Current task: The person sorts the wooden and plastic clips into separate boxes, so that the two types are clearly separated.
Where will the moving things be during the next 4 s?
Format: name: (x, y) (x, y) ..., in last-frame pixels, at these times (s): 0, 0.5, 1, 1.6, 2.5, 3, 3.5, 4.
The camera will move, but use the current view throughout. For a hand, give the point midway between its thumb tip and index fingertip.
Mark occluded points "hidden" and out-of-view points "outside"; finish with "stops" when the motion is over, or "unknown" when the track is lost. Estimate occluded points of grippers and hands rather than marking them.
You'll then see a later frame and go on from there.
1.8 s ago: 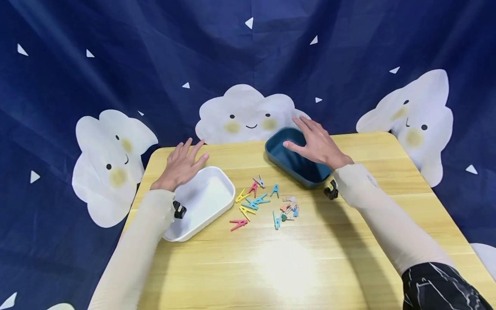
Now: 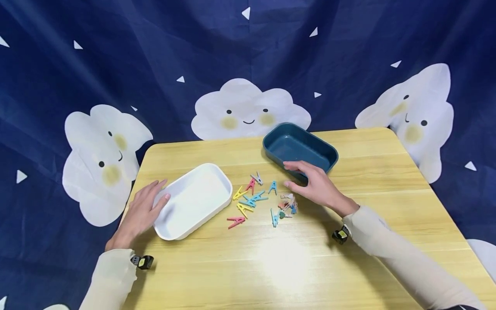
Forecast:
light blue plastic clothespin: (274, 219) (274, 219) (274, 219) (272, 220) (267, 222) (255, 210) (238, 197) (222, 193)
right hand: (284, 174) (278, 198) (275, 211) (272, 215) (269, 219) (259, 208) (242, 196) (226, 192)

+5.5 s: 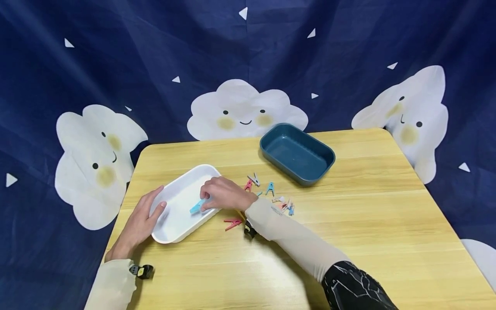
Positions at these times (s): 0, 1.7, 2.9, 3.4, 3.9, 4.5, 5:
light blue plastic clothespin: (254, 199) (254, 199) (254, 199) (253, 193) (246, 186) (227, 183) (210, 188)
right hand: (200, 206) (243, 196) (255, 199) (252, 194) (247, 186) (229, 183) (210, 188)

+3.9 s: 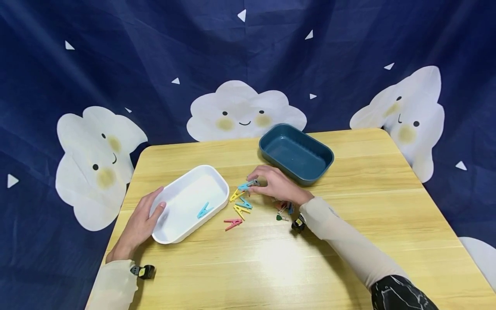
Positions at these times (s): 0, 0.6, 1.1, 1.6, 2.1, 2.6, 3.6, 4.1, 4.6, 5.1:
light blue plastic clothespin: (246, 186) (227, 183) (210, 188) (200, 193) (192, 200) (199, 200) stops
right hand: (246, 186) (228, 183) (210, 188) (199, 193) (192, 199) (193, 202) (214, 191) (240, 200) (246, 207) (248, 208)

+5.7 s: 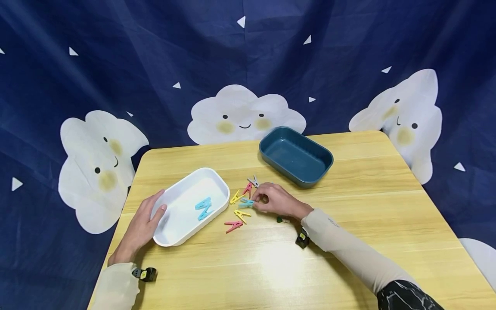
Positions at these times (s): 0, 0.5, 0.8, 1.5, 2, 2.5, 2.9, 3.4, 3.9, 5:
light blue plastic clothespin: (247, 202) (245, 190) (234, 185) (201, 197) (189, 202) (186, 209) (192, 215) stops
right hand: (252, 205) (248, 194) (239, 189) (207, 200) (194, 205) (190, 210) (188, 213) (188, 212) (205, 197) (262, 188)

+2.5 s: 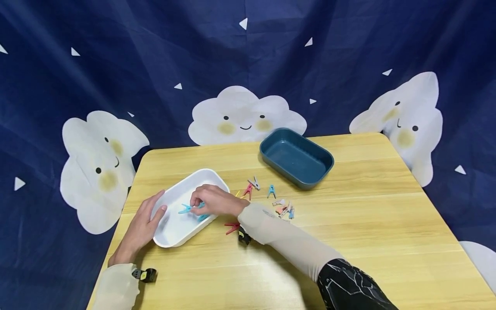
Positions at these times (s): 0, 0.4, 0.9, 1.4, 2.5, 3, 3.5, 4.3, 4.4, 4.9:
small blue plastic clothespin: (271, 191) (271, 191) (271, 191) (271, 191) (271, 191) (271, 191) (271, 193) (268, 192) (267, 194) (261, 192)
right hand: (190, 211) (189, 214) (188, 213) (205, 198) (262, 190) (268, 192) (270, 193) (273, 196) (273, 196) (267, 192)

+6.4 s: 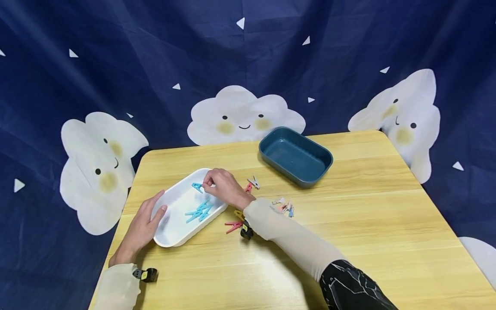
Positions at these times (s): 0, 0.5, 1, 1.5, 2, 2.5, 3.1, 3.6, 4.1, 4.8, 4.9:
small blue plastic clothespin: (198, 187) (192, 194) (200, 197) (201, 198) (201, 198) (201, 198) (201, 198) (201, 198) (201, 198) (201, 198) hidden
yellow plastic clothespin: (239, 214) (239, 214) (239, 214) (239, 214) (239, 214) (239, 214) (242, 214) (241, 211) (239, 192) (199, 192) (196, 193)
right hand: (202, 187) (196, 191) (195, 193) (201, 186) (226, 187) (241, 206) (244, 221) (245, 215) (239, 196) (202, 195) (199, 196)

